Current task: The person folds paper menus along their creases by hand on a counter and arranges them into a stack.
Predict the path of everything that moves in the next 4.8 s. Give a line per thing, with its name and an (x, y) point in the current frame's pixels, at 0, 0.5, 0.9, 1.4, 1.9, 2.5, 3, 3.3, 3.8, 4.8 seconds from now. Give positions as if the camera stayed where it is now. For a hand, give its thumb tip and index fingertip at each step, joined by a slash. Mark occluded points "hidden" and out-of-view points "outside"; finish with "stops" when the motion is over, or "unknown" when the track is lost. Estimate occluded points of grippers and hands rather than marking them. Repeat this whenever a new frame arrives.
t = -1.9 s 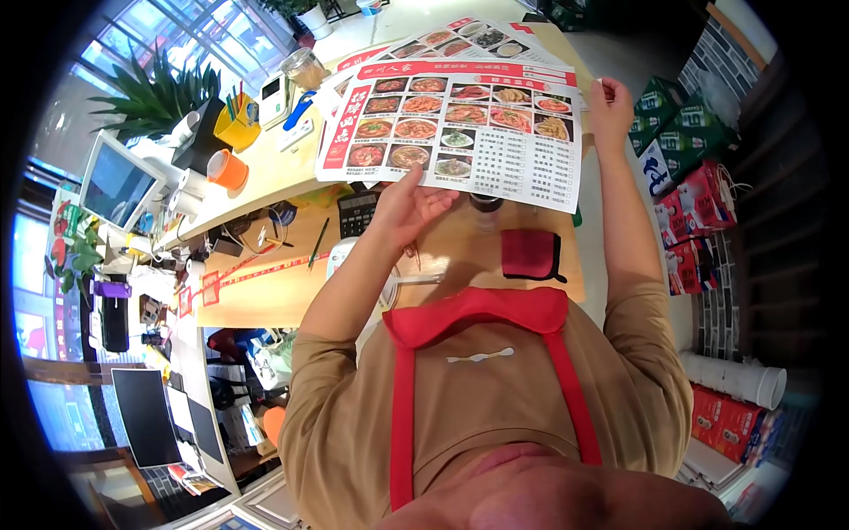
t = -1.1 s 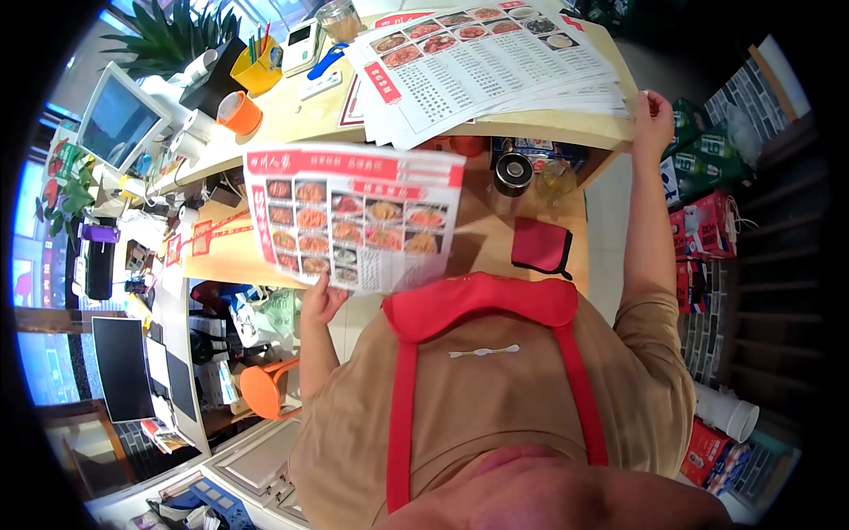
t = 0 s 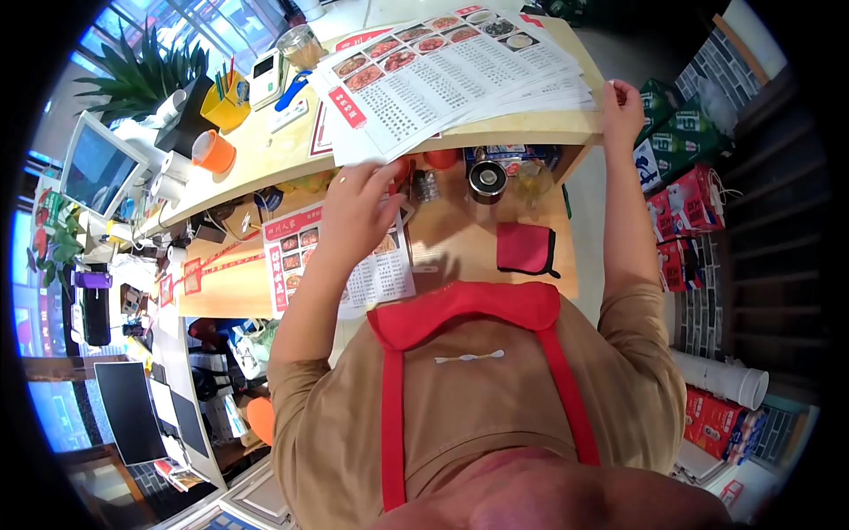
glass cup of yellow tea: (533, 183) (533, 183) (533, 183) (542, 206) (398, 249) (248, 219) hidden hidden hidden hidden
left hand: (392, 194)/(392, 167) (399, 156)/(392, 112) (523, 235)/(528, 224) (535, 221)/(536, 232) (370, 255)/(374, 263) (252, 226)/(257, 222) (246, 213)/(253, 212) (244, 206)/(249, 208) (293, 218)/(294, 218) (366, 150)/(387, 134)

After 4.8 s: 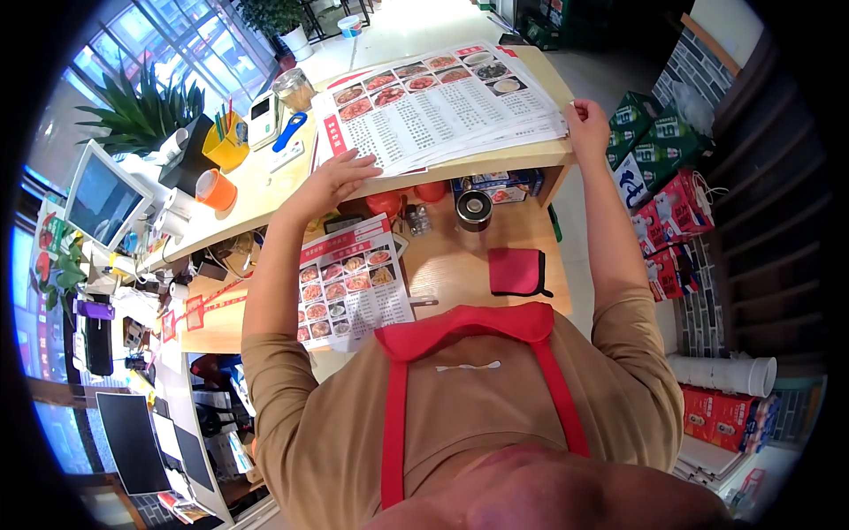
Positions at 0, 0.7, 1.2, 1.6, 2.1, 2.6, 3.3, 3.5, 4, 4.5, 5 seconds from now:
left hand: (360, 186)/(378, 171) (390, 155)/(374, 126) unknown
right hand: (569, 106)/(575, 104) (435, 117)/(438, 115) (434, 112)/(439, 108) (439, 108)/(444, 105) (437, 106)/(443, 103) (431, 113)/(435, 112) (437, 108)/(439, 104) (431, 111)/(434, 107) (435, 93)/(439, 90) (397, 100)/(401, 95) (387, 108)/(387, 104)

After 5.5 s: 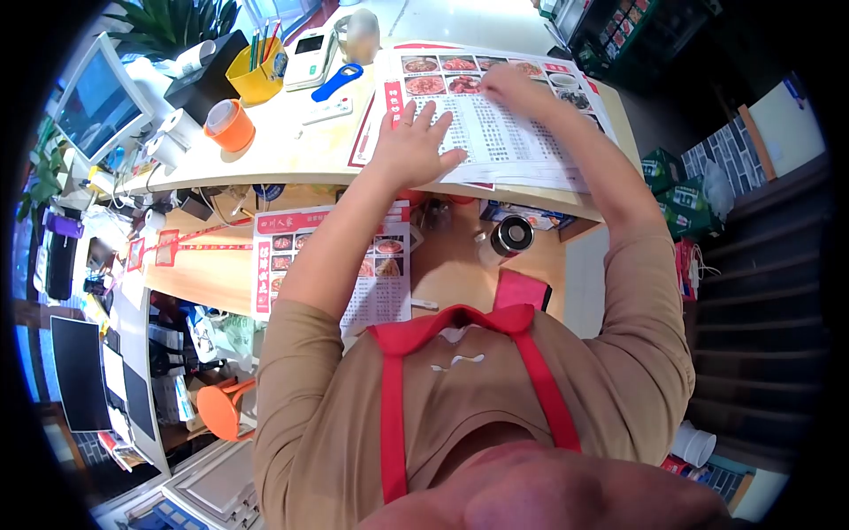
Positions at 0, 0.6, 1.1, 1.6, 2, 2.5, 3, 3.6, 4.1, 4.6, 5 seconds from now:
right hand: (480, 98)/(479, 94) (477, 102)/(473, 98) (474, 108)/(471, 102) (480, 96)/(479, 90) (480, 103)/(479, 98) (477, 96)/(479, 92) (460, 113)/(466, 111) (462, 116)/(467, 107) (458, 121)/(465, 111) (462, 125)/(469, 120) (463, 137)/(472, 130)

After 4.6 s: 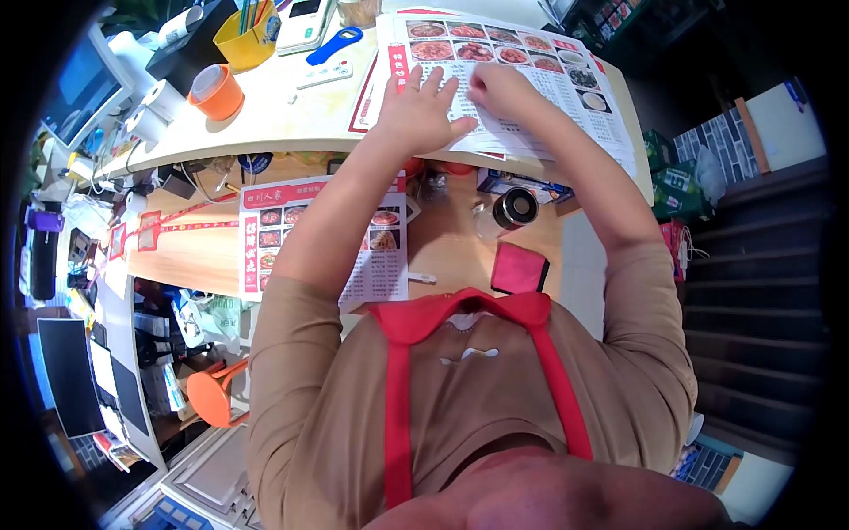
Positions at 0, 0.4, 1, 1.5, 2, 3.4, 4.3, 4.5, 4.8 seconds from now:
right hand: (471, 93)/(478, 89) (473, 105)/(482, 99) (477, 106)/(486, 103) (476, 103)/(485, 99) (472, 102)/(483, 97) (495, 78)/(504, 76) (488, 57)/(497, 54) stops

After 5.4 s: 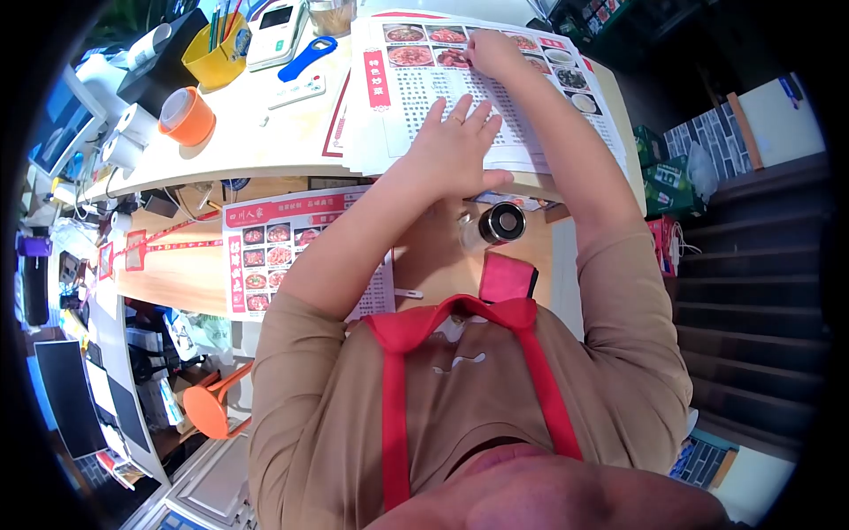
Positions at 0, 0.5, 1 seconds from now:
left hand: (502, 173)/(495, 115) (504, 174)/(514, 132) (506, 200)/(527, 157)
right hand: (471, 51)/(479, 49) (533, 110)/(539, 108) (526, 143)/(532, 138)

